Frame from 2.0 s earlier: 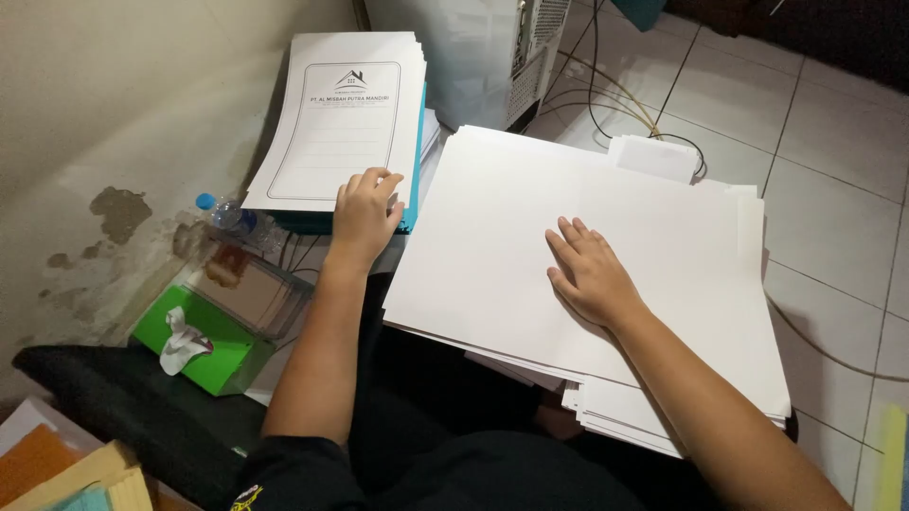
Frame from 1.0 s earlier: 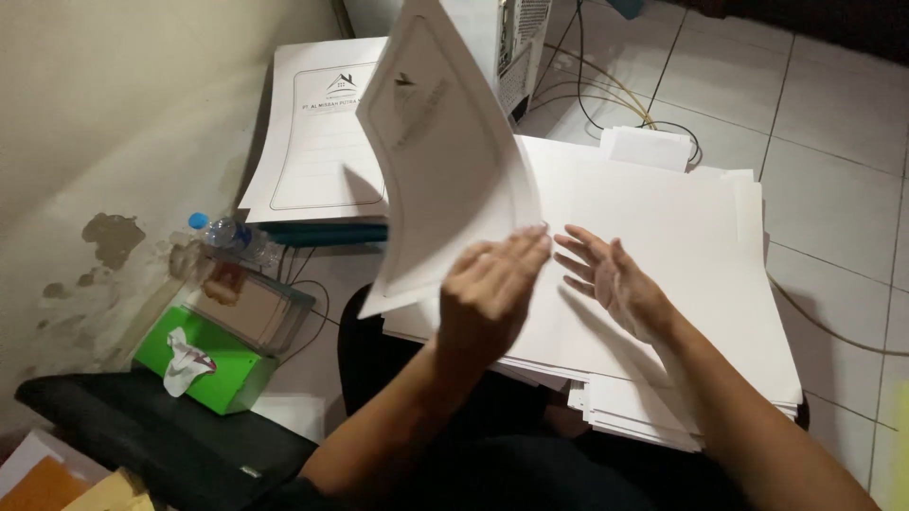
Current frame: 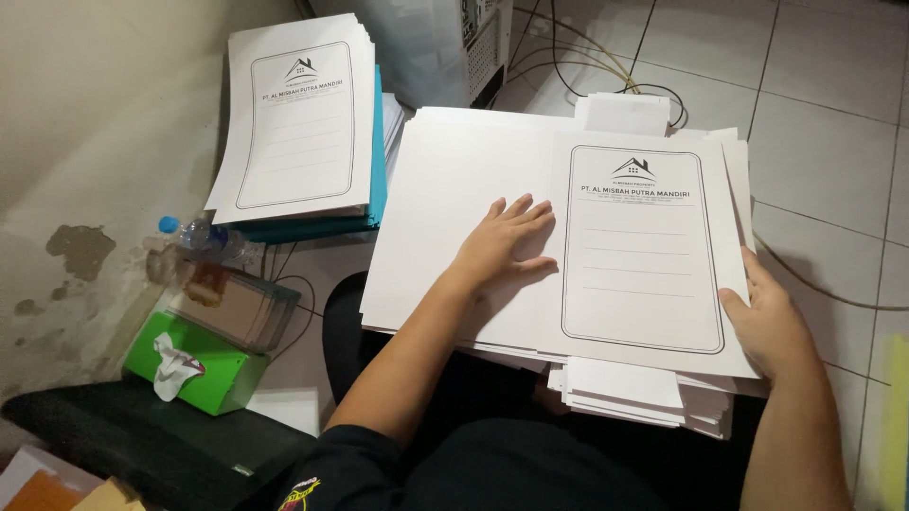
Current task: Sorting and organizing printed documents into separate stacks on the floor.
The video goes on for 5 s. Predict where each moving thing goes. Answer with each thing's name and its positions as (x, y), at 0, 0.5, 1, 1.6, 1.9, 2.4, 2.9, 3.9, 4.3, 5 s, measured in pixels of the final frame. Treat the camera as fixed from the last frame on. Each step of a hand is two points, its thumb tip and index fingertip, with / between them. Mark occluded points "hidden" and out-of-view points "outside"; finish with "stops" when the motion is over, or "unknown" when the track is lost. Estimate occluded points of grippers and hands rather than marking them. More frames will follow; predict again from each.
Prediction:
white folder with house logo: (642, 248) (634, 248) (635, 237) (535, 240) (538, 249) (553, 224) (551, 229) (559, 234) (551, 236) (541, 241)
left hand: (554, 266)/(555, 213) (550, 269)/(546, 227) (560, 259)/(554, 215) (335, 195)/(412, 172) (483, 214)/(477, 178) (528, 239)/(525, 206) (516, 240)/(520, 206) (559, 160)/(551, 131) (552, 248)/(542, 212) (525, 297)/(521, 258)
right hand: (727, 292)/(739, 248) (713, 284)/(750, 246) (732, 235)/(672, 240) (531, 306)/(527, 275) (534, 314)/(532, 273) (538, 259)/(542, 213) (527, 174)/(540, 144) (657, 208)/(696, 188) (655, 208)/(694, 188) (518, 195)/(533, 162)

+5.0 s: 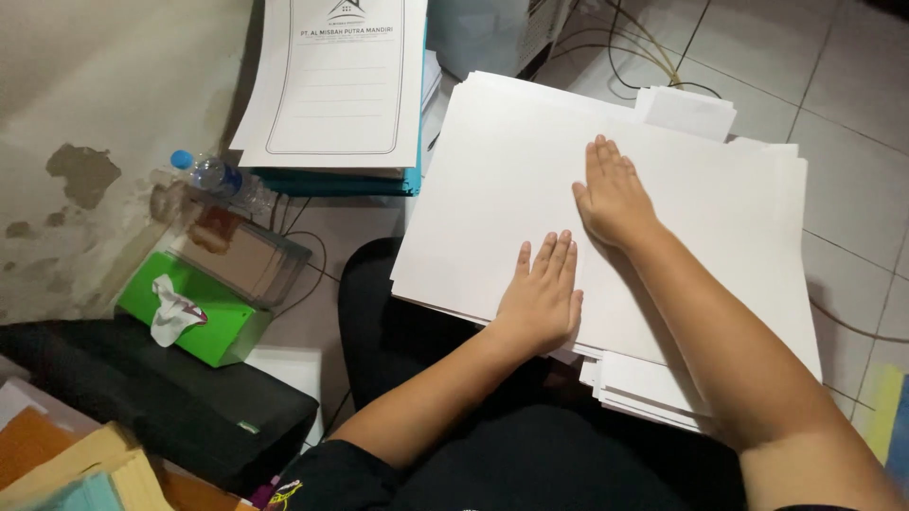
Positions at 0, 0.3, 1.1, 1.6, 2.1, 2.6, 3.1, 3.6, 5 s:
white folder with house logo: (596, 234) (596, 229) (619, 235) (612, 229) (501, 191) stops
white folder with house logo: (335, 64) (335, 64) (335, 64) (335, 64) (336, 63) (340, 77) (651, 249) (704, 250) (657, 151)
left hand: (577, 291)/(572, 249) (577, 288)/(571, 245) (610, 178)/(596, 143) (601, 266)/(597, 224) (432, 164)/(405, 107) (401, 112)/(400, 130) (707, 363)/(701, 324) (610, 243)/(611, 208) (586, 221)/(607, 200)
right hand: (576, 182)/(593, 149) (578, 153)/(599, 124) (679, 197)/(709, 177) (663, 200)/(695, 176) (562, 228)/(573, 188) (560, 228)/(572, 188) (738, 286)/(747, 247) (803, 308)/(782, 259) (583, 248)/(591, 205)

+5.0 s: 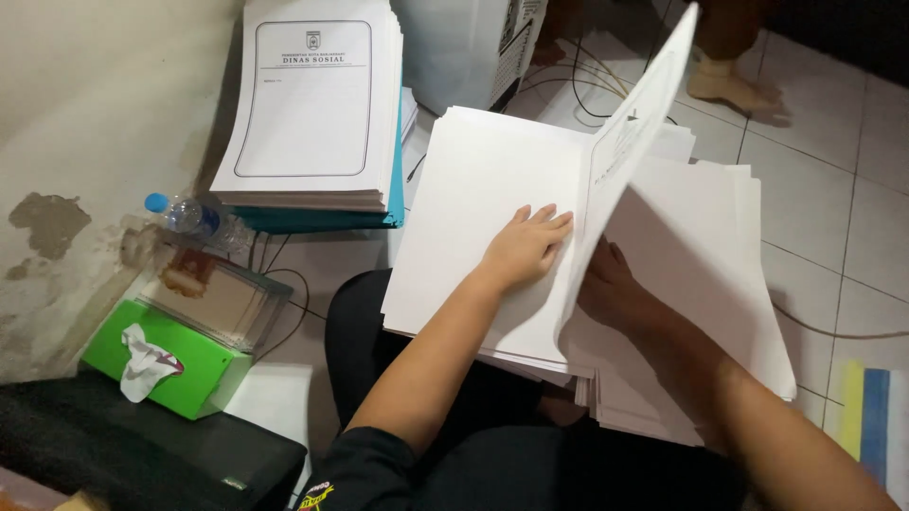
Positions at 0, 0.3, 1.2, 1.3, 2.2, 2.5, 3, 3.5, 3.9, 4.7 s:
white folder with house logo: (618, 177) (579, 253) (572, 252) (577, 252) (589, 251) (595, 254) (585, 261) (574, 250) (598, 258) (605, 264)
left hand: (559, 244)/(576, 224) (398, 195)/(437, 187) (532, 251)/(522, 220) (531, 251)/(521, 220) (589, 173)/(573, 144) (589, 214)/(576, 180) (552, 309)/(549, 262) (551, 299)/(544, 257) (584, 253)/(559, 215) (606, 274)/(596, 234)
right hand: (558, 271)/(563, 229) (560, 281)/(569, 235) (552, 172)/(570, 147) (551, 182)/(569, 156) (666, 256)/(694, 235) (664, 257)/(693, 236) (572, 293)/(597, 255) (557, 184)/(570, 157) (633, 262)/(652, 232) (628, 256)/(654, 229)

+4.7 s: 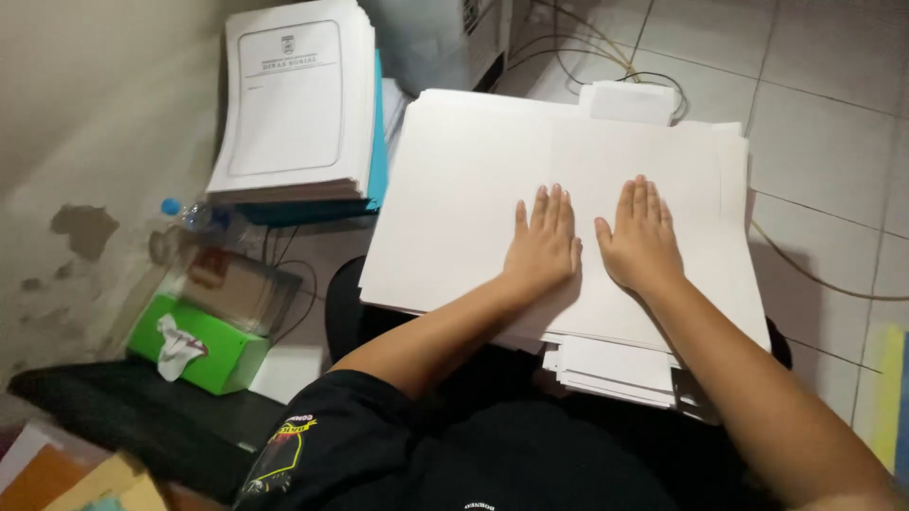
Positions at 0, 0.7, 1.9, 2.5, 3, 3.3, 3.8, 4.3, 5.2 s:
white folder with house logo: (568, 227) (430, 197) (430, 197) (430, 197) (430, 197) (430, 197) (430, 197) hidden hidden
white Dinas Sosial folder: (287, 99) (285, 94) (504, 212) (631, 226) (630, 229) (628, 228) (616, 182) (551, 221) (545, 227)
left hand: (575, 238)/(566, 200) (356, 181)/(341, 162) (546, 303)/(563, 277) (549, 234)/(547, 188) (546, 248)/(550, 198) (548, 250)/(550, 196) (550, 227)/(556, 195) (445, 203)/(416, 156) (511, 215)/(511, 183)
right hand: (599, 219)/(629, 189) (490, 225)/(509, 186) (559, 242)/(568, 200) (700, 272)/(724, 230) (705, 276)/(737, 236) (691, 263)/(726, 225) (582, 221)/(588, 202) (529, 247)/(546, 207) (524, 167)/(546, 137)

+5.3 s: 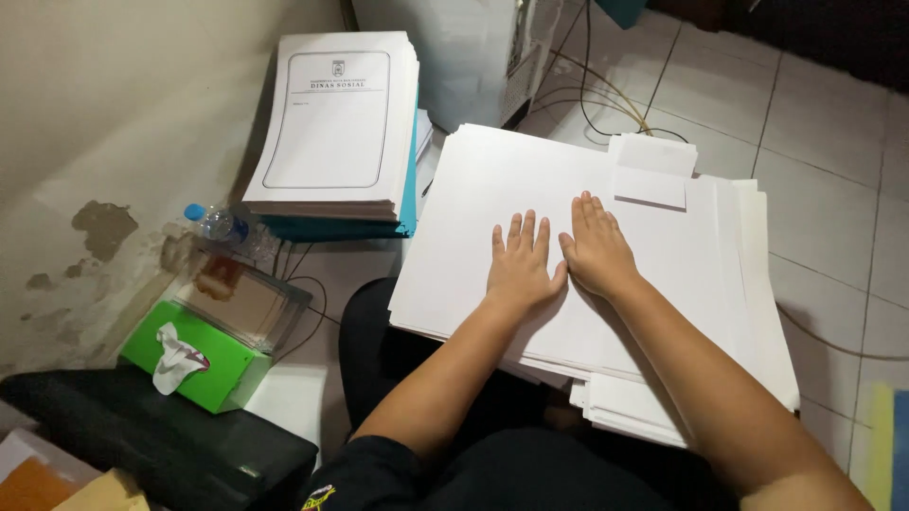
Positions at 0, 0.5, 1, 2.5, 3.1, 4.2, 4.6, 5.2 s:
white Dinas Sosial folder: (571, 270) (588, 258) (590, 262) (580, 262) (581, 257) (587, 264) (595, 263) (575, 268)
left hand: (564, 264)/(546, 223) (586, 270)/(565, 223) (584, 269)/(578, 227) (588, 271)/(578, 228) (590, 266)/(579, 226) (632, 251)/(619, 216) (623, 189)/(602, 159) (499, 234)/(503, 217)
right hand: (563, 233)/(577, 204) (650, 330)/(663, 344) (592, 352)/(608, 371) (615, 233)/(652, 218) (586, 191)/(608, 168) (685, 267)/(727, 252) (689, 266)/(730, 252) (521, 290)/(551, 246)

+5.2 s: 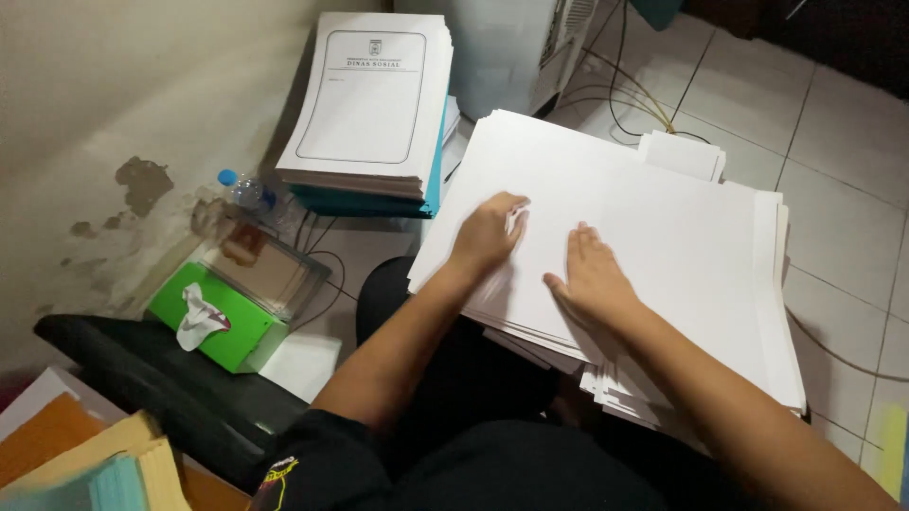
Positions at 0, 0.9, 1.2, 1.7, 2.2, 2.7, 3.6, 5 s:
white Dinas Sosial folder: (362, 97) (361, 95) (360, 94) (374, 117) (378, 122) (638, 252) (682, 277) (687, 263)
left hand: (524, 218)/(529, 201) (419, 178)/(410, 152) (411, 168)/(410, 160) (444, 192)/(433, 164) (431, 149)/(436, 148) (644, 350)/(648, 323) (603, 270)/(608, 231) (597, 268)/(604, 234)
right hand: (542, 273)/(574, 234) (520, 264)/(535, 232) (519, 263)/(534, 231) (519, 262)/(534, 231) (520, 260)/(534, 230) (709, 323)/(713, 292) (756, 337)/(773, 297) (803, 286)/(789, 294)

